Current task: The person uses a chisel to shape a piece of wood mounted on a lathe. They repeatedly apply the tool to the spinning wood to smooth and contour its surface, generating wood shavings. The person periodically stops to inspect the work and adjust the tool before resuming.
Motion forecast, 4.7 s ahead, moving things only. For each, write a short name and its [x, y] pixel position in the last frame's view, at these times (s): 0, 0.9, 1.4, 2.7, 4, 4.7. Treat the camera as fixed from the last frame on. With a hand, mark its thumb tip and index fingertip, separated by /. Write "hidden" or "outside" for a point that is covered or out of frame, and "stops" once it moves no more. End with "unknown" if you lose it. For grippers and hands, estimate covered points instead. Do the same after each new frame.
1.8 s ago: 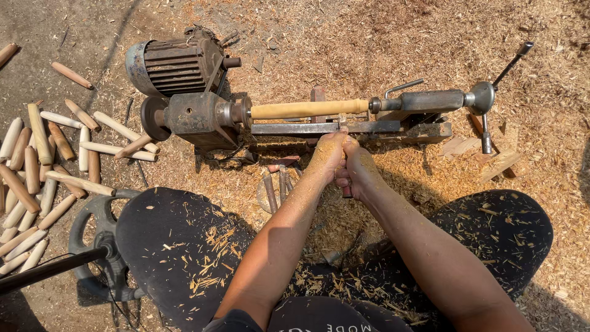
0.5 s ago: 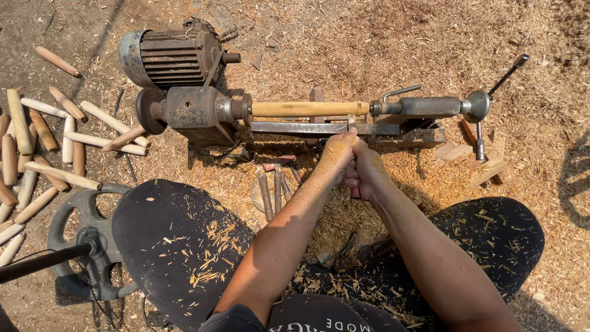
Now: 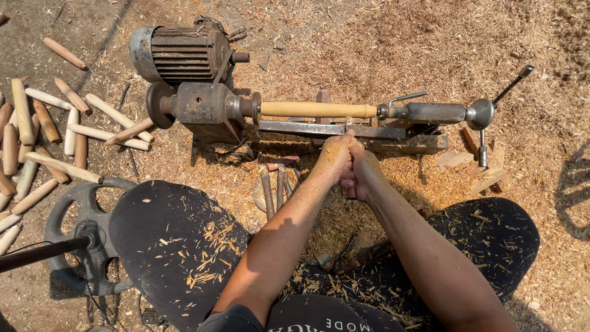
red-handled flat chisel: [350, 159] [329, 156] [318, 153] [281, 151] [261, 153] [267, 155]
left hand: [349, 129]/[358, 143] [327, 128]/[332, 139] [315, 127]/[321, 138] [279, 124]/[284, 134] [266, 122]/[275, 135] [271, 129]/[279, 140]
right hand: [352, 142]/[345, 155] [331, 142]/[325, 152] [319, 141]/[312, 151] [281, 132]/[271, 142] [267, 136]/[260, 137] [275, 143]/[267, 142]

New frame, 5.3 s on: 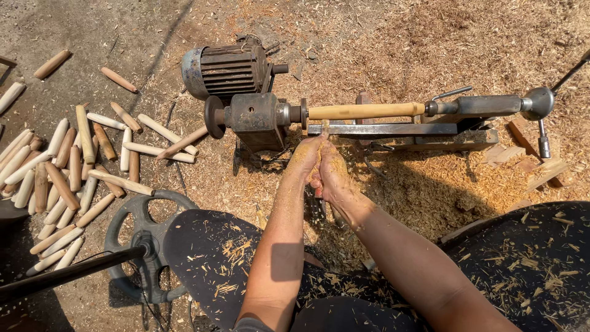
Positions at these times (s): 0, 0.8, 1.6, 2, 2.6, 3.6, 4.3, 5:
red-handled flat chisel: [322, 159] [365, 159] [405, 155] [418, 155] [282, 184] [255, 188] stops
narrow pointed chisel: hidden hidden hidden hidden [336, 187] [326, 173] [315, 160] [314, 158]
left hand: [322, 135]/[325, 142] [334, 138]/[337, 145] [346, 136]/[353, 147] [356, 136]/[361, 147] [286, 173]/[287, 182] [300, 166]/[307, 176] [305, 127]/[316, 139] [302, 128]/[314, 137]
right hand: [328, 143]/[317, 148] [340, 145]/[325, 149] [353, 143]/[342, 148] [364, 144]/[352, 151] [334, 192]/[340, 196] [329, 178]/[330, 163] [309, 133]/[303, 144] [307, 131]/[298, 144]

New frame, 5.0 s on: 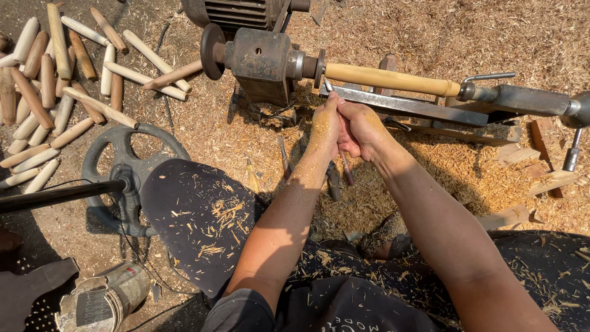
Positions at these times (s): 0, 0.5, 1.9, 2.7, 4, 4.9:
narrow pointed chisel: [339, 132] [338, 134] [340, 150] hidden hidden hidden
wide chisel with brown wooden handle: [333, 179] [333, 179] [325, 164] [339, 175] [333, 142] [323, 140]
left hand: [330, 95]/[342, 108] [331, 91]/[340, 108] [329, 172]/[321, 174] [332, 134]/[343, 148] [347, 101]/[352, 115] [326, 101]/[338, 118]
right hand: [340, 101]/[328, 114] [340, 99]/[334, 117] [350, 167]/[353, 168] [339, 168]/[332, 177] [344, 122]/[334, 124] [332, 114]/[321, 116]

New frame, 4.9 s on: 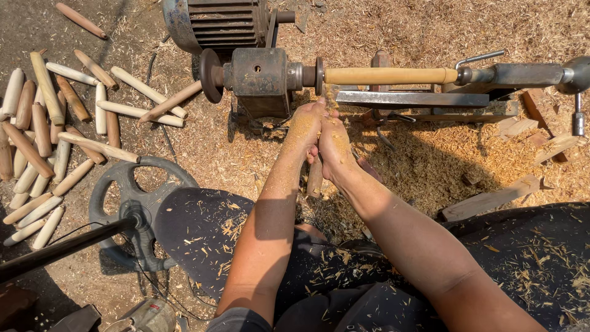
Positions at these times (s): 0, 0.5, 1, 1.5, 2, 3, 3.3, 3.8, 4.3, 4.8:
wide chisel with brown wooden handle: [321, 143] [320, 144] [324, 145] [336, 144] [346, 143] [376, 143] [393, 143] [383, 145] [366, 143] [354, 144]
left hand: [317, 104]/[331, 118] [318, 103]/[331, 115] [324, 105]/[334, 116] [332, 106]/[341, 119] [342, 105]/[351, 115] [372, 98]/[381, 116] [383, 102]/[389, 117] [375, 103]/[379, 121] [358, 100]/[363, 119] [348, 102]/[353, 119]
right hand: [326, 115]/[315, 119] [325, 117]/[321, 114] [326, 130]/[324, 113] [343, 112]/[329, 122] [351, 123]/[342, 116] [381, 123]/[369, 122] [392, 119]/[388, 131] [382, 122]/[378, 136] [363, 117]/[355, 131] [352, 121]/[345, 134]

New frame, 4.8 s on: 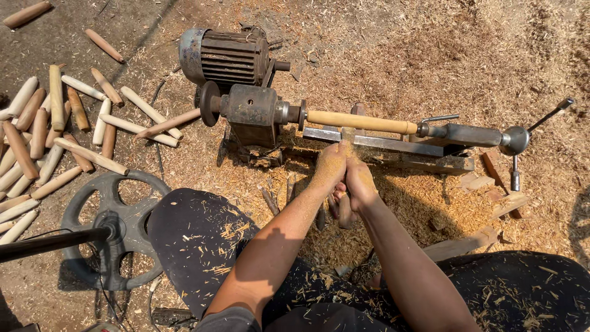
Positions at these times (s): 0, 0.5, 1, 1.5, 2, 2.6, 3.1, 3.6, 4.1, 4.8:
wide chisel with brown wooden handle: [347, 178] [339, 176] [329, 175] [320, 172] [324, 172] [341, 173] [355, 175] [383, 184] [374, 230] [378, 237]
metal tool rest bar: [372, 142] [372, 142] [372, 142] [372, 142] [372, 142] [372, 142] [372, 142] [372, 142] [372, 142] [386, 162]
left hand: [344, 140]/[347, 156] [334, 139]/[339, 154] [323, 136]/[331, 152] [315, 135]/[323, 148] [318, 134]/[324, 146] [331, 138]/[337, 147] [346, 139]/[351, 151] [369, 148]/[364, 154] [319, 171]/[313, 173] [344, 245]/[340, 236]
right hand: [346, 157]/[339, 167] [338, 155]/[326, 159] [326, 154]/[316, 158] [318, 149]/[306, 154] [324, 148]/[310, 151] [335, 152]/[324, 150] [348, 154]/[335, 158] [373, 163]/[368, 173] [370, 214]/[373, 210] [363, 180]/[376, 185]

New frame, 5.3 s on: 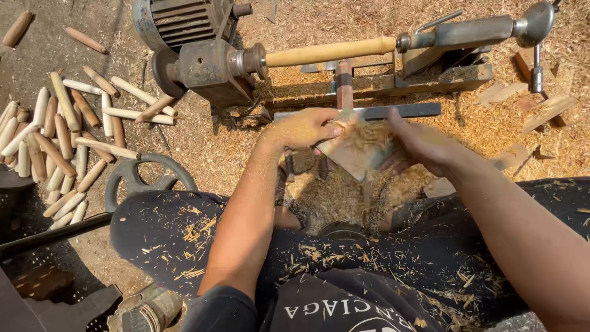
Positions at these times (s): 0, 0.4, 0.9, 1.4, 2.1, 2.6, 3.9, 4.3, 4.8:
sandpaper sheet: [355, 145] [340, 81] [321, 61] [346, 56] [309, 63] [293, 67] [373, 61] [379, 57] [364, 61]
left hand: [337, 134]/[337, 133] [303, 2]/[297, 8] [321, 30]/[318, 37] [349, 33]/[345, 36] [311, 40]/[300, 48] [294, 54]/[291, 61] [381, 54]/[376, 44] [388, 53]/[380, 46] [378, 43]/[374, 43]
right hand: [383, 122]/[376, 149] [361, 92]/[355, 98] [331, 71]/[325, 72] [350, 68]/[347, 70] [316, 80]/[314, 80] [301, 83]/[299, 87] [377, 69]/[376, 71] [373, 68]/[372, 72] [363, 71]/[362, 75]

